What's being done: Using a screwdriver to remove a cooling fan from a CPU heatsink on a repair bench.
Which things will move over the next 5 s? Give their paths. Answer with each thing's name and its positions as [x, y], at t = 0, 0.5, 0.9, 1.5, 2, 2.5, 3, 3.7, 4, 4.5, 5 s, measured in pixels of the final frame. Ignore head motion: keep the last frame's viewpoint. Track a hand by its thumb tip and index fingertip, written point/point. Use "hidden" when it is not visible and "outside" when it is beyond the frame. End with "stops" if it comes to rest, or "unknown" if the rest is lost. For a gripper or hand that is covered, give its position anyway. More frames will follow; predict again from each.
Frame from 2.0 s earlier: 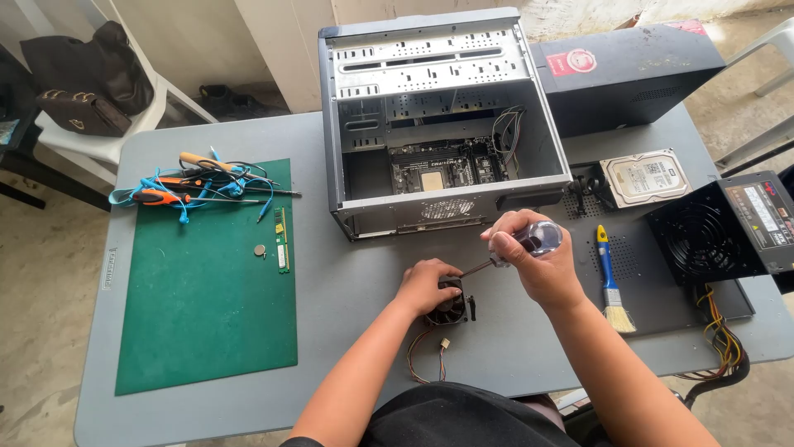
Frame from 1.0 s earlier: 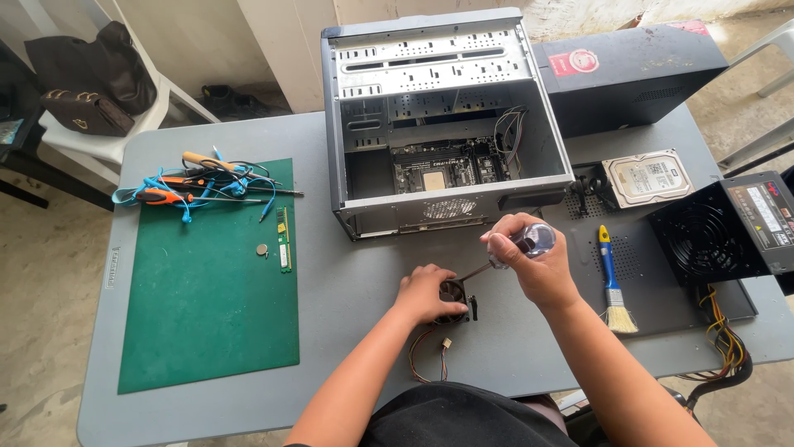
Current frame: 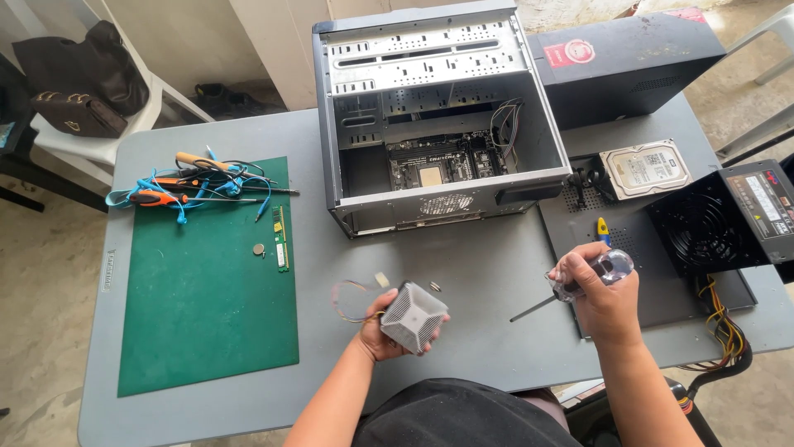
clear-handled screwdriver: [564, 292] [555, 289] [513, 304] [476, 329] [465, 321] [469, 329] [469, 324] [472, 318] [472, 314] [479, 317] [481, 315]
black CPU fan with heatsink: [413, 317] [443, 312] stops
left hand: [396, 292]/[439, 304] [443, 338]/[442, 287] [443, 342]/[430, 281] [450, 337]/[428, 285] stops
right hand: [570, 258]/[570, 269] [581, 255]/[579, 276] [525, 275]/[526, 294] [499, 348]/[486, 331] [509, 322]/[482, 315] [491, 367]/[487, 337] [521, 325]/[495, 318] [504, 329]/[512, 302] [532, 310]/[498, 316] [540, 301]/[511, 323] [511, 304]/[498, 294]

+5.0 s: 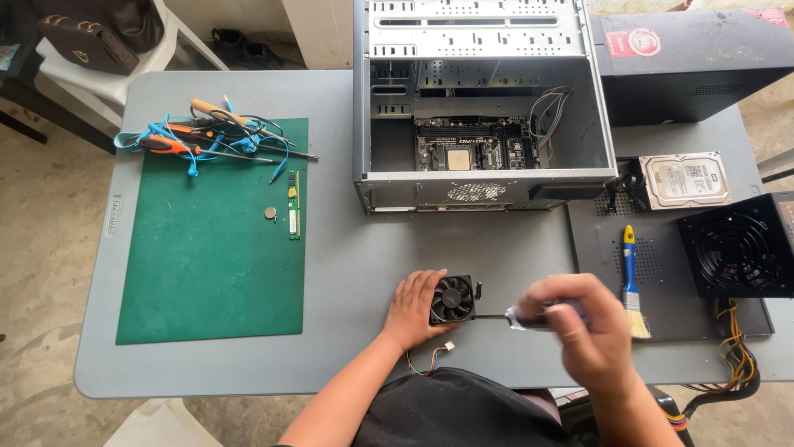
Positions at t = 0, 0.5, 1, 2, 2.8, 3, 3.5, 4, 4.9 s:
right hand: [556, 311]/[537, 298] [523, 362]/[542, 346] [510, 349]/[561, 333] [540, 354]/[530, 356] [531, 357]/[530, 356] [499, 355]/[551, 335] [522, 341]/[536, 329] [558, 339]/[533, 345] [526, 371]/[501, 321]

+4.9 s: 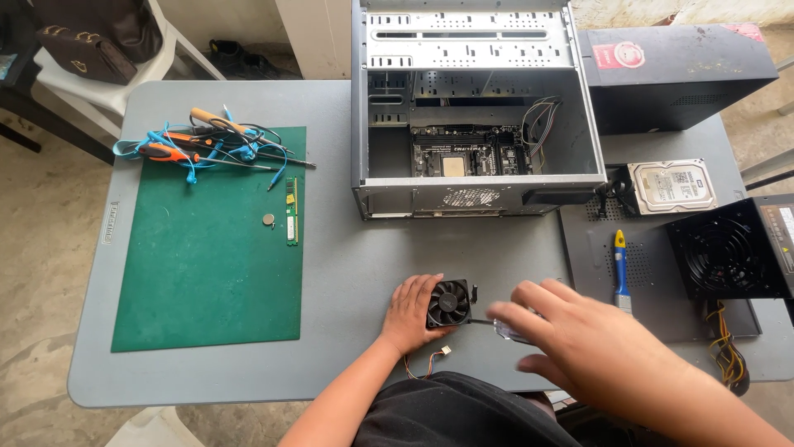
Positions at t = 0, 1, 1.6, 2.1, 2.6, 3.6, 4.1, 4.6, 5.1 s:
clear-handled screwdriver: [505, 327] [509, 313] [500, 303] [501, 305] [522, 307] [605, 335] [611, 360] [622, 378] [618, 362]
black CPU fan with heatsink: [448, 303] [448, 302] [449, 301] [447, 301] [447, 302] [475, 322] [473, 305] [478, 303] [484, 300]
left hand: [453, 331]/[440, 277] [453, 330]/[438, 275] [453, 332]/[439, 275] [452, 332]/[439, 275] [456, 330]/[439, 282] [482, 352]/[467, 288] [482, 339]/[465, 279] [486, 338]/[471, 274] [503, 340]/[475, 270]
right hand: [521, 370]/[495, 321] [549, 330]/[518, 306] [529, 307]/[515, 278] [541, 307]/[514, 281] [586, 311]/[554, 283] outside/[717, 333] outside/[730, 399] outside/[750, 424] outside/[775, 385]

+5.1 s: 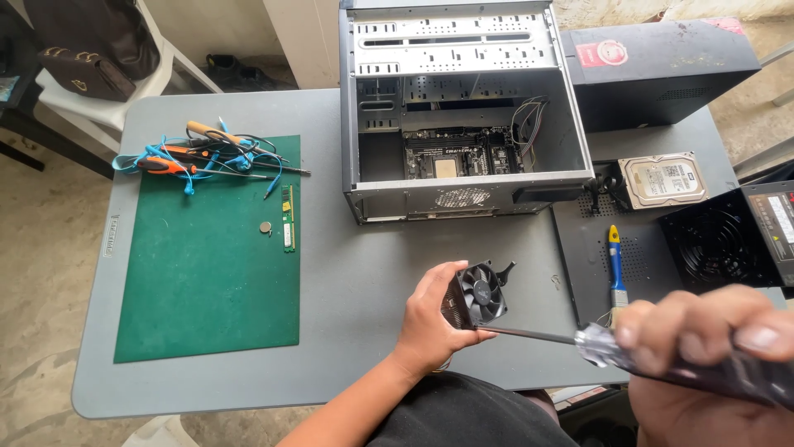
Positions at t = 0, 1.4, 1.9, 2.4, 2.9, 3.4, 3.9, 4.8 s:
clear-handled screwdriver: [599, 345] [625, 403] [636, 419] [622, 388] [600, 342] [604, 347] [615, 376] [640, 374]
black CPU fan with heatsink: [476, 296] [509, 318] [519, 310] [516, 300] [501, 287] [497, 282] [512, 300] [514, 299]
left hand: [496, 334]/[467, 266] [512, 357]/[503, 284] [513, 355]/[512, 273] [514, 344]/[503, 262] [505, 327]/[487, 253] [500, 323]/[482, 249] [509, 343]/[503, 261] [513, 343]/[503, 259]
right hand: [783, 367]/[746, 359] outside [665, 438]/outside unknown

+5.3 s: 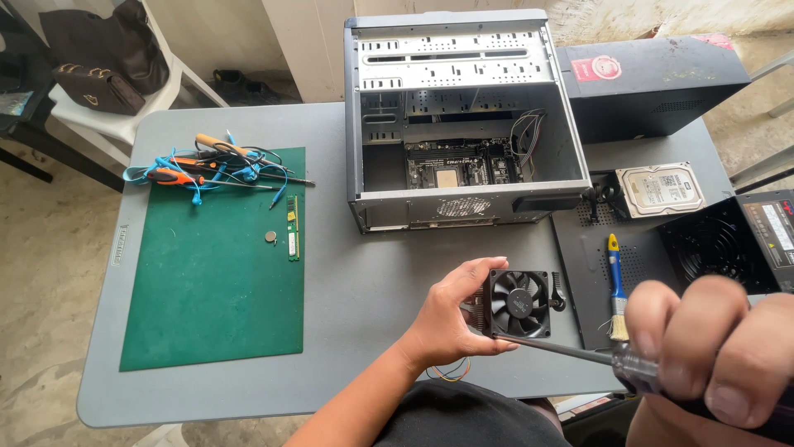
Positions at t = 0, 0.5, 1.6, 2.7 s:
clear-handled screwdriver: [633, 365] [621, 379] [625, 369] [609, 347]
black CPU fan with heatsink: [516, 303] [513, 300] [501, 288] [491, 292]
left hand: [515, 346]/[505, 265] [512, 340]/[500, 265] [507, 329]/[482, 252] [498, 330]/[475, 259]
right hand: [769, 399]/[751, 415] [697, 413]/[746, 427] [777, 368]/[749, 383] outside/[761, 347]

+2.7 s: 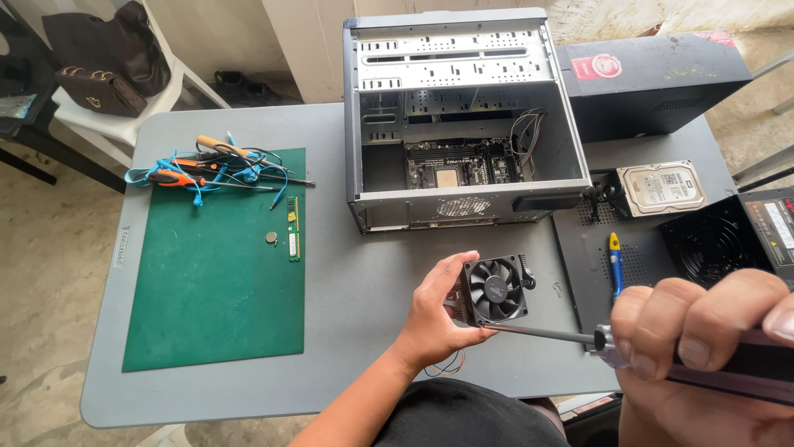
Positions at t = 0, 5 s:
clear-handled screwdriver: [610, 344] [503, 311]
black CPU fan with heatsink: [493, 291] [444, 285]
left hand: [500, 328]/[477, 257] [372, 337]/[363, 281]
right hand: outside/[764, 344] [540, 332]/[528, 311]

